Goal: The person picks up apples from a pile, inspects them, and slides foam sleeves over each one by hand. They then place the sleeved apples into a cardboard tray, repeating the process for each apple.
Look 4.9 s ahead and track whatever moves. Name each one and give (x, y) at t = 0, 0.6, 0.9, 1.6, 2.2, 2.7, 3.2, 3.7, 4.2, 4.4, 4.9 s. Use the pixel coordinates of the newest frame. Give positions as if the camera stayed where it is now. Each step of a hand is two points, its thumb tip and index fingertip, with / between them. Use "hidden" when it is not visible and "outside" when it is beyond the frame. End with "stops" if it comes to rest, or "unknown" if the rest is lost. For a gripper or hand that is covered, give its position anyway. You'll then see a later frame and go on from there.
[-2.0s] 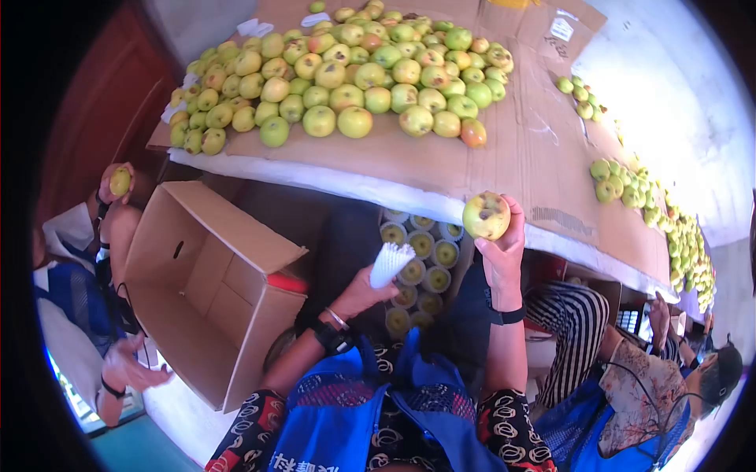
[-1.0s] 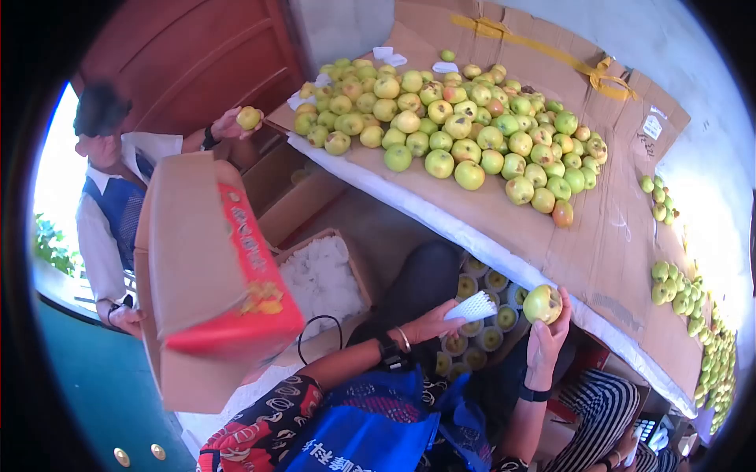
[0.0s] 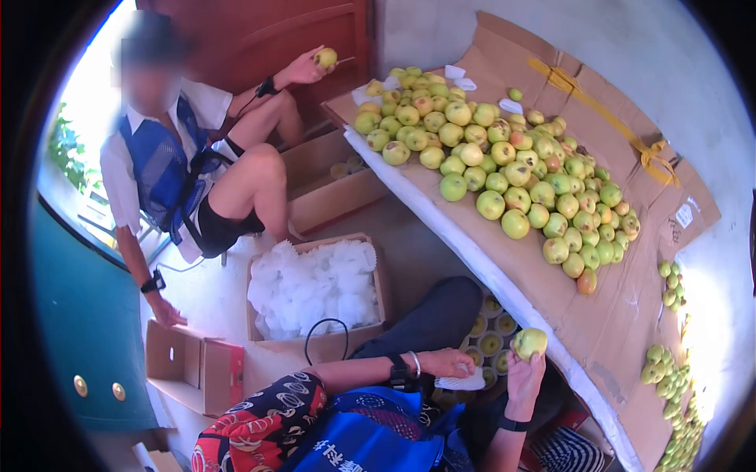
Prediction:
yellow-green apple with dark blemishes: (530, 345) (538, 172) (438, 133) (453, 109) (453, 109) hidden hidden hidden hidden hidden hidden
yellow apple with orange blush: hidden hidden hidden hidden hidden hidden (493, 106) (693, 405) (557, 407) (547, 406) (534, 400)
white foam net sleeve: (462, 380) (490, 320) (476, 312) hidden hidden (479, 316) (479, 314) (496, 338) (498, 369) (495, 381) (486, 376)
left hand: (465, 378)/(472, 373) (492, 329)/(501, 311) (470, 317)/(477, 308) (466, 299)/(478, 288) (467, 289)/(479, 277) (473, 317)/(480, 313) (473, 316)/(482, 309) (494, 342)/(511, 319) (496, 368)/(501, 359) (496, 380)/(500, 372) (487, 370)/(494, 363)
right hand: (536, 357)/(535, 337) (536, 179)/(539, 160) (420, 133)/(435, 119) (374, 124)/(382, 106) (370, 127)/(377, 103) (458, 126)/(445, 104) (511, 93)/(488, 94) (706, 411)/(710, 361) (565, 424)/(563, 397) (557, 421)/(556, 398) (546, 410)/(540, 390)

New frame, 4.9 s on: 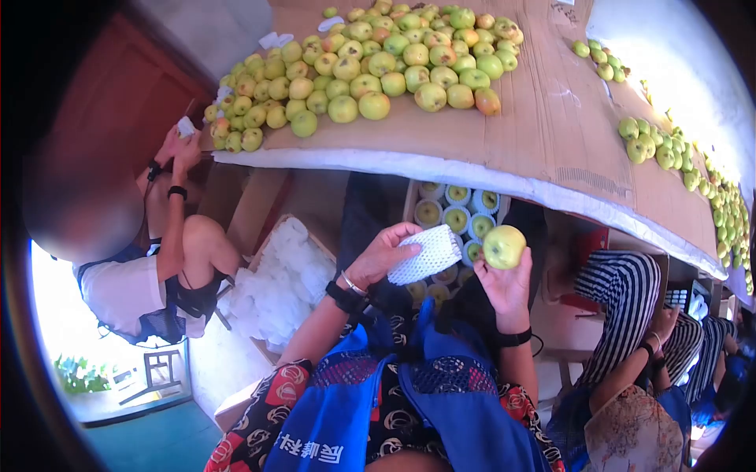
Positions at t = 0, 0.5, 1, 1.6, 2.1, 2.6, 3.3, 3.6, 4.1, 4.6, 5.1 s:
yellow apple with orange blush: (503, 247) (478, 256) (469, 234) (440, 246) (451, 240) (439, 227) (409, 227) (406, 229) (437, 226) (448, 226) (447, 235)
white foam net sleeve: (425, 254) (429, 263) (442, 234) (433, 236) (439, 234) (436, 220) (415, 217) (410, 218) (432, 215) (441, 214) (438, 229)
left hand: (420, 249)/(426, 237) (428, 258)/(435, 248) (415, 228)/(414, 219) (427, 248)/(427, 243) (433, 242)/(430, 238) (440, 235)/(428, 225) (421, 240)/(407, 217) (419, 236)/(402, 214) (419, 234)/(419, 215) (430, 244)/(430, 238) (402, 211)/(395, 192)
right hand: (525, 249)/(503, 233) (503, 253)/(471, 241) (475, 238)/(468, 223) (437, 251)/(444, 233) (436, 254)/(464, 225) (441, 237)/(457, 213) (424, 233)/(423, 227) (421, 242)/(428, 223) (425, 241)/(449, 217) (433, 242)/(459, 216) (429, 245)/(455, 216)

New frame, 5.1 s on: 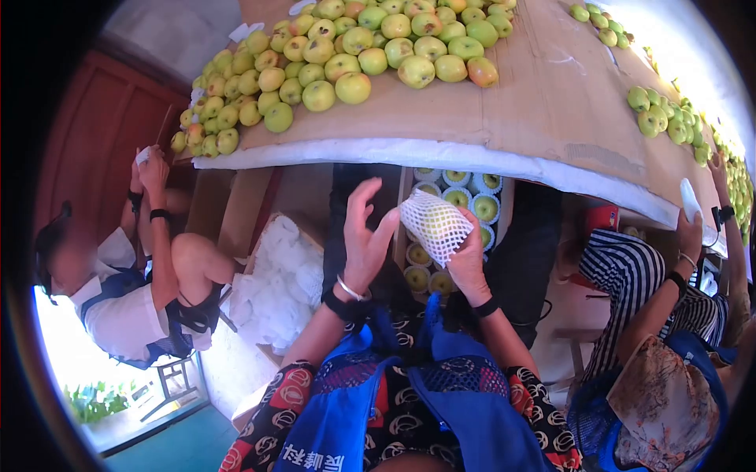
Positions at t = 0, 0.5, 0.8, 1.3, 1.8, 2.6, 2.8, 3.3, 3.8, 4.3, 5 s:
yellow apple with orange blush: (446, 231) (432, 238) (426, 241) (421, 243) (407, 240) (413, 245) (418, 247) (414, 245) (406, 243) stops
white foam net sleeve: (436, 225) (429, 237) (425, 241) (420, 243) (402, 240) (413, 245) (418, 247) (414, 245) (406, 243) (412, 243) (412, 240)
left hand: (392, 212)/(383, 190) (399, 203)/(419, 201) (398, 211)/(410, 209) (401, 214)/(421, 214) (386, 214)/(416, 216) (392, 222)/(407, 219) (395, 221)/(411, 220) (396, 219)/(414, 216) (383, 217)/(408, 218) (389, 218)/(412, 211) (384, 219)/(402, 212)
right hand: (427, 244)/(454, 208) (419, 251)/(443, 216) (418, 254)/(438, 220) (419, 256)/(433, 221) (413, 269)/(412, 250) (424, 261)/(437, 235) (421, 262)/(434, 236) (414, 256)/(422, 236) (422, 249)/(422, 240) (424, 251)/(428, 239) (421, 243)/(413, 235)

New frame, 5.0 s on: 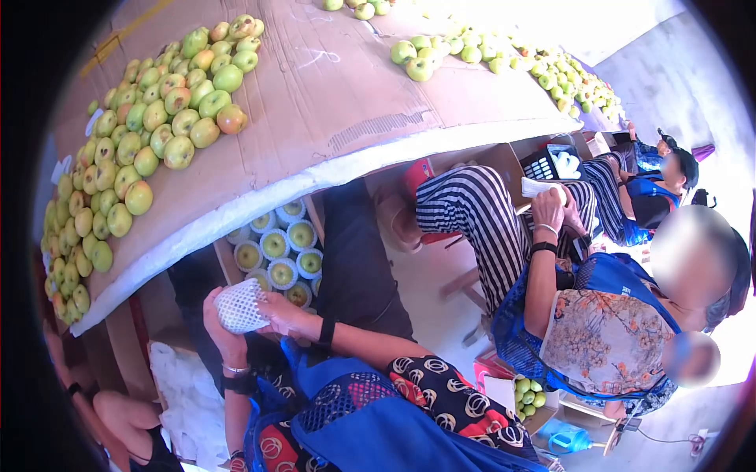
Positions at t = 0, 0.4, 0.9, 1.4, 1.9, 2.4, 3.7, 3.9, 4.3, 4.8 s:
yellow apple with orange blush: (240, 308) (244, 308) (245, 314) (242, 307) (231, 314) (238, 315) (243, 321) (248, 322) (249, 329) (243, 326)
white foam net sleeve: (242, 307) (247, 308) (248, 315) (244, 306) (232, 314) (237, 314) (241, 320) (245, 322) (247, 329) (241, 326)
left hand: (208, 304)/(220, 288) (211, 303)/(223, 280) (213, 310)/(228, 286) (215, 301)/(225, 282) (204, 301)/(222, 288) (227, 306)/(230, 293) (242, 310)/(244, 301) (239, 310)/(245, 301) (241, 312)/(250, 304) (225, 310)/(242, 297)
right hand: (251, 305)/(242, 301) (253, 308)/(240, 296) (252, 307)/(239, 298) (256, 299)/(249, 293) (245, 314)/(239, 301) (246, 327)/(236, 289) (247, 324)/(238, 296) (249, 330)/(239, 301) (254, 326)/(246, 306) (263, 305)/(245, 292)

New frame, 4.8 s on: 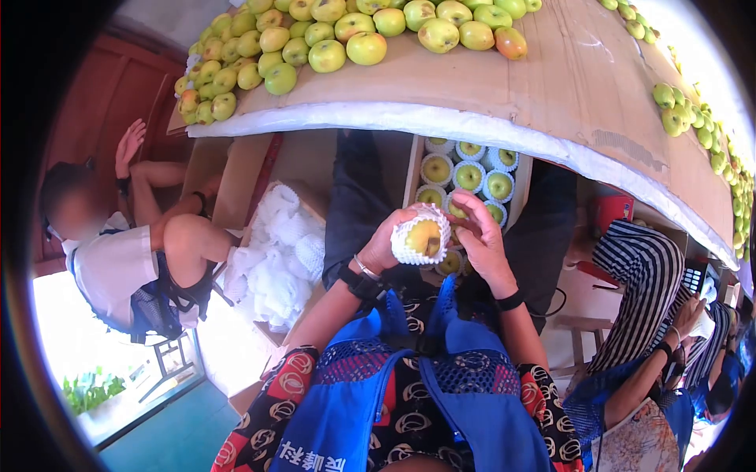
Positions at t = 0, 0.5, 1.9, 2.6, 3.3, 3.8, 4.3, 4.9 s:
yellow apple with orange blush: (422, 236) (408, 238) (403, 207) (407, 209) (420, 217) (434, 220) (430, 215) (438, 223)
white foam net sleeve: (419, 235) (407, 239) (401, 211) (406, 214) (418, 219) (434, 221) (430, 215) (438, 222)
left hand: (415, 209)/(440, 209) (400, 208)/(436, 213) (383, 192)/(403, 189) (387, 198)/(403, 195) (396, 199)/(421, 191) (411, 200)/(428, 201) (420, 204)/(426, 192) (431, 220)/(432, 197)
right hand: (457, 230)/(449, 208) (443, 243)/(447, 233) (421, 240)/(431, 222) (418, 240)/(429, 231) (403, 253)/(452, 187) (420, 245)/(466, 183) (453, 218)/(460, 184) (461, 205)/(444, 195)

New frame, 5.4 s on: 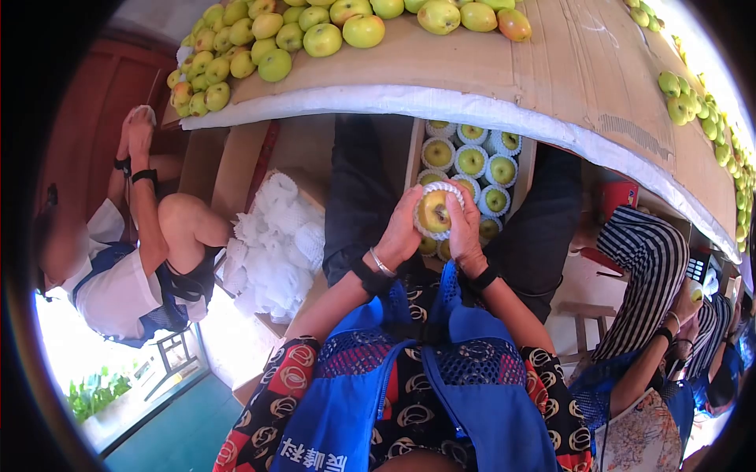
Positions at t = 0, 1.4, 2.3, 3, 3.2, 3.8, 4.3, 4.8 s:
yellow apple with orange blush: (438, 211) (392, 195) (414, 220) (430, 228) (427, 237) (424, 241) stops
white foam net sleeve: (439, 210) (393, 195) (414, 222) (430, 229) (427, 238) (424, 241) stops
left hand: (416, 188)/(430, 188) (378, 169)/(397, 173) (418, 189)/(431, 197) (341, 179)/(356, 171) (334, 180)/(346, 172) (339, 177)/(350, 168) stops
right hand: (449, 195)/(444, 183) (479, 164)/(472, 157) (421, 216)/(413, 211) (430, 229)/(441, 222) (428, 239)/(434, 226) (426, 243)/(427, 233) (425, 243)/(425, 227) (415, 220)/(414, 223)

